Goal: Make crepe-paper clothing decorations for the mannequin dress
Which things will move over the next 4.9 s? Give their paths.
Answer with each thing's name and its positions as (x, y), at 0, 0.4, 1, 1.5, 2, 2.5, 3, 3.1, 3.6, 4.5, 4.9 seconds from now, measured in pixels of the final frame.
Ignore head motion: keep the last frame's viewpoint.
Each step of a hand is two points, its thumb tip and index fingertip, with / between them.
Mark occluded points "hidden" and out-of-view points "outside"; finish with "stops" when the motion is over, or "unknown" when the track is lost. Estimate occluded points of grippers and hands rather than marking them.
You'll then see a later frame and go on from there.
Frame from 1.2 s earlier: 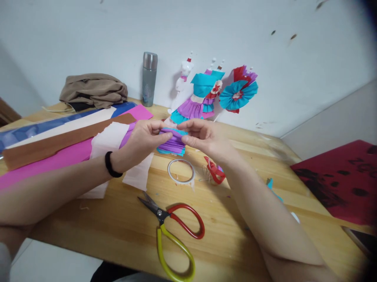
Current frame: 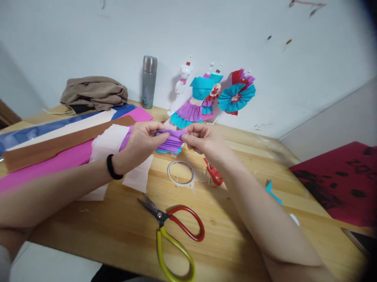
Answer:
pleated turquoise and purple crepe-paper bundle: (170, 141) (170, 141) (171, 138) (173, 133) (174, 128) (174, 125) stops
left hand: (173, 135)/(173, 134) (172, 135)/(173, 136) (173, 135)/(174, 124) (174, 133)/(173, 121) (174, 130)/(171, 129) (172, 128)/(169, 129) (171, 129)/(170, 124) (169, 129)/(170, 124) (165, 129)/(167, 129) (171, 130)/(169, 127) (169, 130)/(169, 126)
right hand: (176, 138)/(182, 137) (178, 137)/(183, 137) (179, 131)/(183, 134) (181, 126)/(186, 130) (181, 129)/(182, 132) (180, 129)/(184, 132) (180, 130)/(186, 129) (180, 131)/(182, 126) (181, 131)/(179, 131) (180, 130)/(184, 132) (182, 130)/(185, 130)

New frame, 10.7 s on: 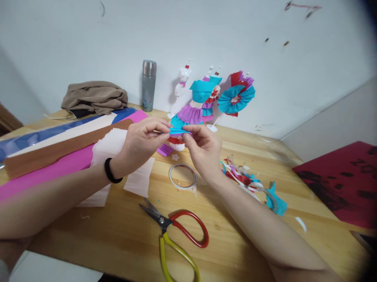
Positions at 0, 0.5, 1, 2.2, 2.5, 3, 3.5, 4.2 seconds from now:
pleated turquoise and purple crepe-paper bundle: (176, 129) (176, 129) (178, 131) (180, 135) (180, 137) (180, 140) (177, 138) (171, 147)
left hand: (171, 134)/(171, 136) (170, 135)/(171, 135) (170, 136)/(171, 136) (173, 137)/(172, 136) (171, 138)/(173, 139) (173, 140)/(173, 141) (180, 145)/(179, 132) (165, 143)/(170, 145)
right hand: (182, 134)/(182, 130) (183, 134)/(182, 133) (181, 137)/(177, 126) (193, 137)/(181, 127) (177, 146)/(176, 128) (179, 142)/(179, 141) (183, 139)/(182, 141) (174, 146)/(172, 149)

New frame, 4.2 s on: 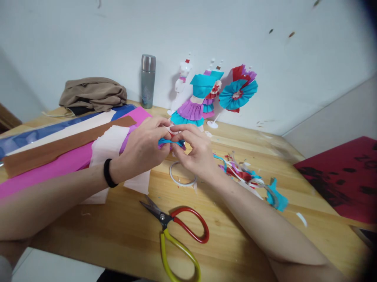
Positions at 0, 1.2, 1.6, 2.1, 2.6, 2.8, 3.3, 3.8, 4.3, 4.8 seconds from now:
pleated turquoise and purple crepe-paper bundle: (171, 143) (171, 140) (177, 147) (174, 140) (170, 138) (172, 140) (169, 136) (165, 125) (156, 107) (167, 122)
left hand: (165, 139)/(170, 142) (163, 135)/(167, 140) (171, 141)/(170, 148) (166, 137)/(168, 142) (162, 134)/(165, 138) (165, 135)/(167, 140) (163, 134)/(164, 137) (160, 128)/(159, 130) (151, 114)/(150, 114) (162, 126)/(161, 126)
right hand: (174, 143)/(172, 146) (181, 130)/(175, 135) (173, 134)/(179, 142) (177, 129)/(182, 146) (163, 146)/(171, 152) (176, 132)/(181, 145) (177, 135)/(176, 132) (170, 152)/(162, 147) (169, 151)/(162, 146) (166, 152)/(159, 147)

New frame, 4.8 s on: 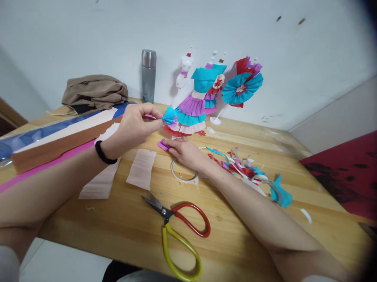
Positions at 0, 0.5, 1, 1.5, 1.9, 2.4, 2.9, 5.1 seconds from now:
pleated turquoise and purple crepe-paper bundle: (168, 118) (170, 124) (167, 127) (164, 122) (162, 122) (160, 133) (158, 141) (159, 141)
small pleated purple crepe-paper piece: (164, 145) (163, 146) (166, 146) (170, 147) (163, 153) (158, 160) (164, 156) (170, 146)
left hand: (163, 122)/(162, 123) (164, 127)/(165, 127) (161, 129)/(163, 131) (156, 127)/(159, 130) (153, 124)/(156, 129) unknown
right hand: (167, 149)/(161, 144) (166, 155)/(161, 155) unknown

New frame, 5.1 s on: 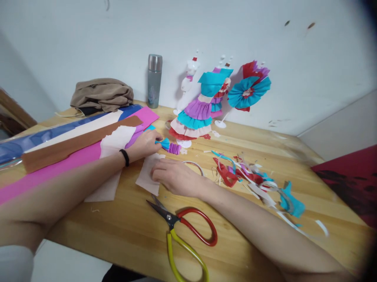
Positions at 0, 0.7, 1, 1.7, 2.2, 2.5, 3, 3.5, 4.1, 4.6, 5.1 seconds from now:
small pale pink crepe-paper sheet: (150, 174) (162, 153) (176, 153) (202, 167) (205, 170) (198, 171) (199, 169) (197, 171) (196, 171) (196, 171) (192, 171)
left hand: (159, 144)/(161, 145) (175, 111)/(177, 130) (186, 139)/(187, 139) unknown
right hand: (158, 177)/(156, 184) (165, 155)/(172, 160) (181, 148)/(186, 156) (213, 156)/(212, 158) (217, 156)/(218, 160) (213, 155)/(210, 158) (211, 163)/(210, 160) (208, 161)/(210, 163) (205, 161)/(207, 163) (204, 163)/(206, 159) (203, 162)/(202, 159)

